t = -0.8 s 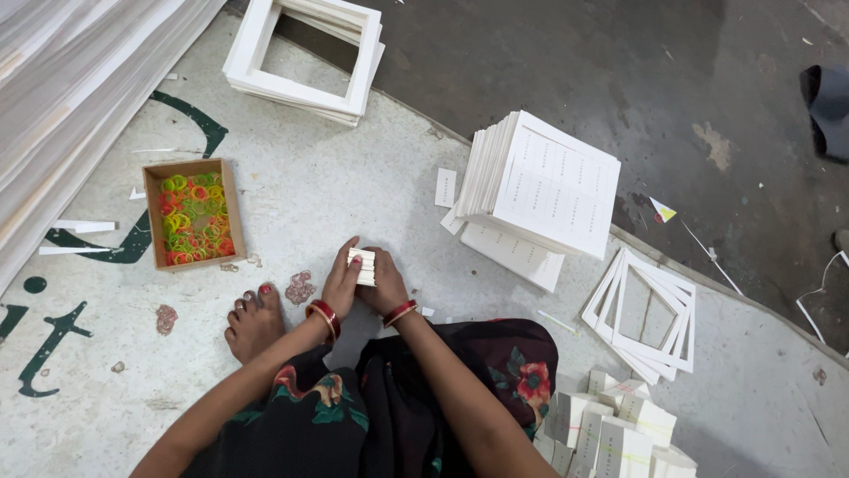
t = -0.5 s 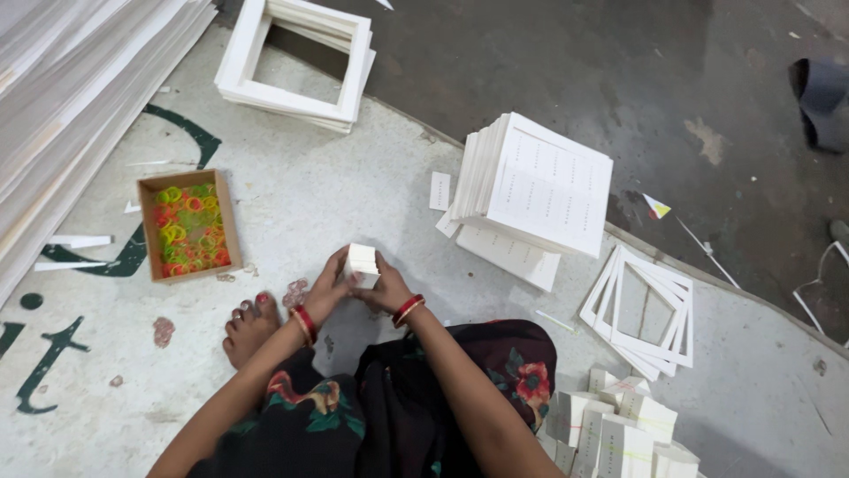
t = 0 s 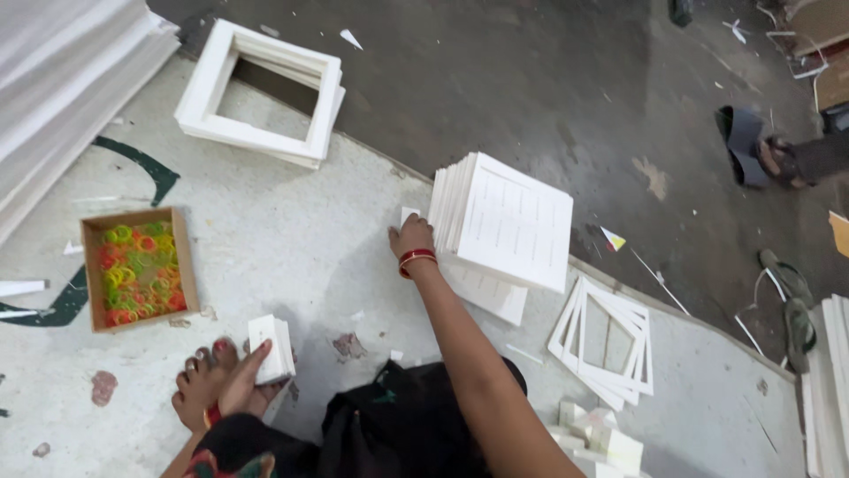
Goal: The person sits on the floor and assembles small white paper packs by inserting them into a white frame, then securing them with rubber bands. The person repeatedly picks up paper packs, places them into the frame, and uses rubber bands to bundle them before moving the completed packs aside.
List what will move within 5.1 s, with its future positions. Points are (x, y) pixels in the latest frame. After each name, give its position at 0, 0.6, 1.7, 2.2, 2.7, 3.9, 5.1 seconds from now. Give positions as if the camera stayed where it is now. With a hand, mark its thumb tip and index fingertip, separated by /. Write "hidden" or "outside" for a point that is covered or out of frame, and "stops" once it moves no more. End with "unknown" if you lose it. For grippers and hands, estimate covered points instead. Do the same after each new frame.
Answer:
small stack of white paper packs: (271, 348) (269, 351) (262, 330) (296, 345) (299, 345) (309, 212) (309, 212)
single small white paper pack: (410, 216) (391, 238) (283, 323) hidden hidden hidden hidden
left hand: (269, 340)/(279, 332) (266, 350)/(277, 344) (289, 322)/(269, 304) (312, 352)/(297, 312) (313, 355)/(301, 315) (292, 347)/(291, 319) (252, 176)/(266, 167)
right hand: (387, 227)/(409, 221) (365, 267)/(390, 251) (299, 331)/(304, 318) (313, 365)/(314, 317) (309, 362)/(310, 318) (347, 224)/(353, 210) (471, 376)/(475, 368)

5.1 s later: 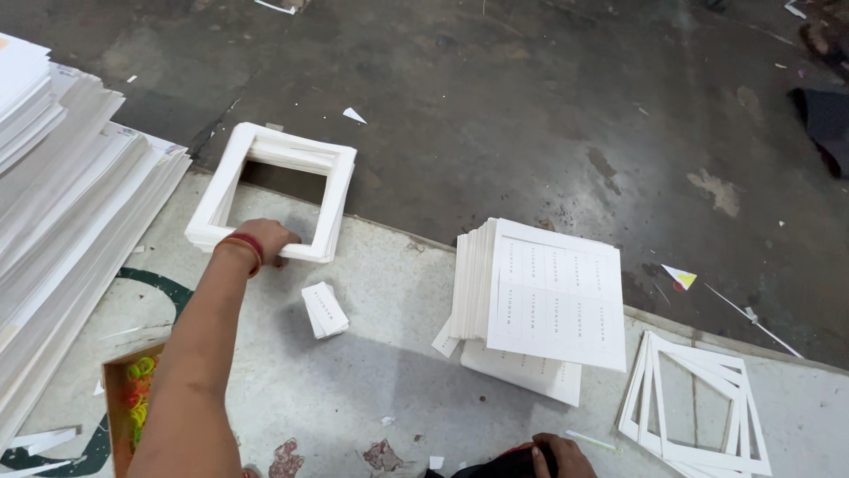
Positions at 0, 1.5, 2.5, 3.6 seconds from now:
batch of white die-cut printed sheets: (557, 295) (553, 287) (539, 337) (492, 382)
left hand: (277, 264)/(290, 252) (509, 255)/(482, 271) (482, 331)/(469, 326) (442, 362)/(424, 332)
right hand: (535, 449)/(538, 437) (567, 311)/(583, 320) (588, 328)/(567, 333) (531, 364)/(525, 348)

